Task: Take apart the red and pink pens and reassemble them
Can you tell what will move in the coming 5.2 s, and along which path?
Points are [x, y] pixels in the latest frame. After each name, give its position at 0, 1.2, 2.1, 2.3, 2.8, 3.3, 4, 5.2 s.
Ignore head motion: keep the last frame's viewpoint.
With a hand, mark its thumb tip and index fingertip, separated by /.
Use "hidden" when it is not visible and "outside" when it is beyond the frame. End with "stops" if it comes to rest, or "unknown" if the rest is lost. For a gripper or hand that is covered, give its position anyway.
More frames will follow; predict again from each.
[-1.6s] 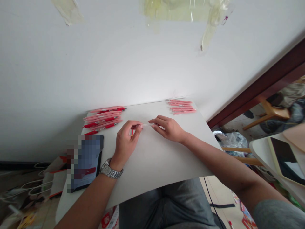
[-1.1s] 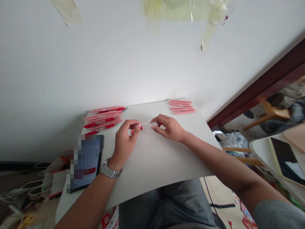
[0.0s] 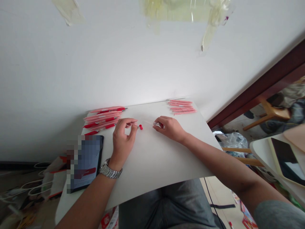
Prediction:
clear pen barrel with red clip: [155, 123] [151, 130] [153, 128] [151, 126] [150, 128] [151, 128] [150, 122] [157, 119]
left hand: [135, 124]/[136, 122] [132, 123]/[133, 122] [132, 122]/[134, 122] [135, 124]/[137, 122] [147, 131]/[148, 126] [148, 131]/[148, 129] [142, 126]/[141, 124] [134, 123]/[134, 122]
right hand: [155, 127]/[155, 126] [148, 132]/[150, 131] [151, 130]/[150, 129] [154, 129]/[148, 128] [154, 131]/[146, 128] [153, 132]/[146, 128] [154, 121]/[153, 121] [157, 117]/[157, 119]

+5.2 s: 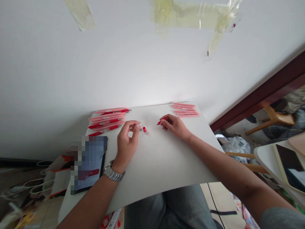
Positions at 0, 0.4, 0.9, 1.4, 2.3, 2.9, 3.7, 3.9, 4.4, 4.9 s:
right hand: [161, 120]/[161, 122] [161, 121]/[160, 119] [162, 121]/[161, 122] [163, 120]/[161, 119] [163, 121]/[161, 116] [164, 119]/[165, 117] [165, 138]/[165, 132] [171, 144]/[168, 138] [161, 133]/[160, 132] [156, 127]/[159, 129]

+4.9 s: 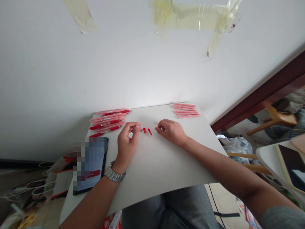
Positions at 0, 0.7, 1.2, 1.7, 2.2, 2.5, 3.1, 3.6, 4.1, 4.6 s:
red retractable pen: [98, 135] [98, 135] [98, 135] [98, 135] [98, 135] [98, 135] [98, 135] [98, 135] [100, 134] [105, 134]
left hand: [138, 126]/[140, 126] [138, 126]/[140, 126] [138, 126]/[139, 126] [132, 127]/[134, 123] [134, 129]/[135, 125] [134, 129]/[135, 125] [113, 138]/[104, 131] [106, 153]/[87, 143] [102, 149]/[82, 140] [102, 146]/[84, 136]
right hand: [157, 128]/[160, 130] [161, 130]/[157, 124] [161, 129]/[158, 126] [165, 121]/[167, 123] stops

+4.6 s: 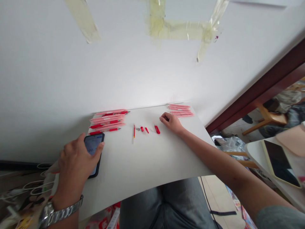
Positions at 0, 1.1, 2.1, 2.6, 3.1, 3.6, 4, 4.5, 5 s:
clear pen barrel with red clip: [157, 128] [157, 128] [157, 128] [157, 126] [158, 126] [154, 125] [150, 130] [142, 130] [140, 127]
left hand: [102, 142]/[85, 133] [132, 122]/[135, 119] [134, 129]/[133, 129] [133, 125]/[132, 127] [133, 123]/[132, 125] [137, 125]/[138, 121] [146, 130]/[145, 128] [140, 125]/[139, 125] [143, 128]/[143, 126]
right hand: [161, 118]/[163, 121] [161, 119]/[163, 122] [160, 121]/[162, 123] [156, 129]/[160, 129] [159, 126]/[162, 128] [155, 130]/[158, 129] [152, 135]/[154, 132] [154, 130]/[154, 128] [154, 130]/[152, 130]

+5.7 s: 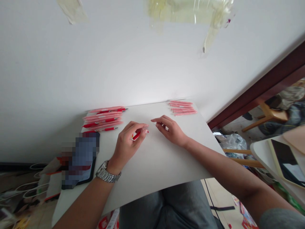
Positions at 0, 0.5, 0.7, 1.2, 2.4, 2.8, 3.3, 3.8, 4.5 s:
clear pen barrel with red clip: [139, 133] [139, 131] [140, 132] [143, 133] [142, 131] [149, 130] [139, 131] [138, 124] [141, 126]
small red pen plunger: [148, 131] [148, 131] [148, 131] [148, 131] [148, 131] [148, 131] [148, 131] [147, 129] [156, 131]
left hand: [146, 131]/[148, 128] [146, 130]/[150, 126] [146, 131]/[150, 125] [148, 133]/[148, 130] [143, 126]/[139, 123] [148, 130]/[145, 126] [140, 126]/[137, 123] [139, 125]/[136, 123] [142, 127]/[140, 124]
right hand: [157, 125]/[152, 122] [158, 125]/[155, 122] [157, 127]/[159, 125] [157, 130]/[156, 129] [153, 135]/[149, 131] [152, 136]/[151, 132] [153, 132]/[148, 128] [152, 134]/[146, 129] [156, 129]/[154, 130]

